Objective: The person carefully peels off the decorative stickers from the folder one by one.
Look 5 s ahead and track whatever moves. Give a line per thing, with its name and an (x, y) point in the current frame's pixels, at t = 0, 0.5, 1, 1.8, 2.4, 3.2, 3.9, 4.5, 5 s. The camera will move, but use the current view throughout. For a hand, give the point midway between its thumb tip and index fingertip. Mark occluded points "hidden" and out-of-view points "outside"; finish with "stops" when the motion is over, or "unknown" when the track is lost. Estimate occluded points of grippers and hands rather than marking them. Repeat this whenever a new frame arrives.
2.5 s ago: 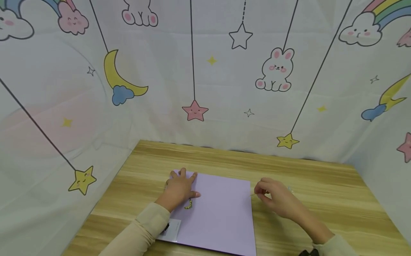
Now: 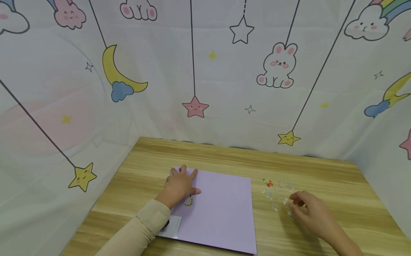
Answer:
left hand: (196, 179) (195, 179) (196, 179) (187, 177) (189, 196) stops
right hand: (282, 201) (268, 191) (261, 187) (229, 180) (191, 188) (189, 199) stops

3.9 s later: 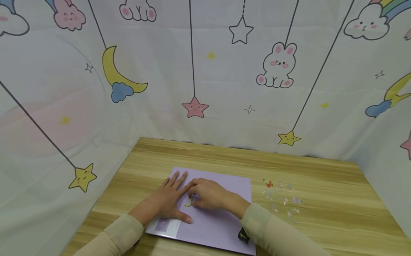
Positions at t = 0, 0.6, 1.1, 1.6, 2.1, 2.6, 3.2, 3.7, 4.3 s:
yellow crescent sticker: (189, 203) (189, 203) (189, 204) (190, 203) (192, 198) (208, 187) (245, 187) (264, 197) (275, 218)
right hand: (188, 199) (190, 200) (189, 200) (188, 196) (192, 195) (208, 186) (244, 186) (262, 198) (274, 217)

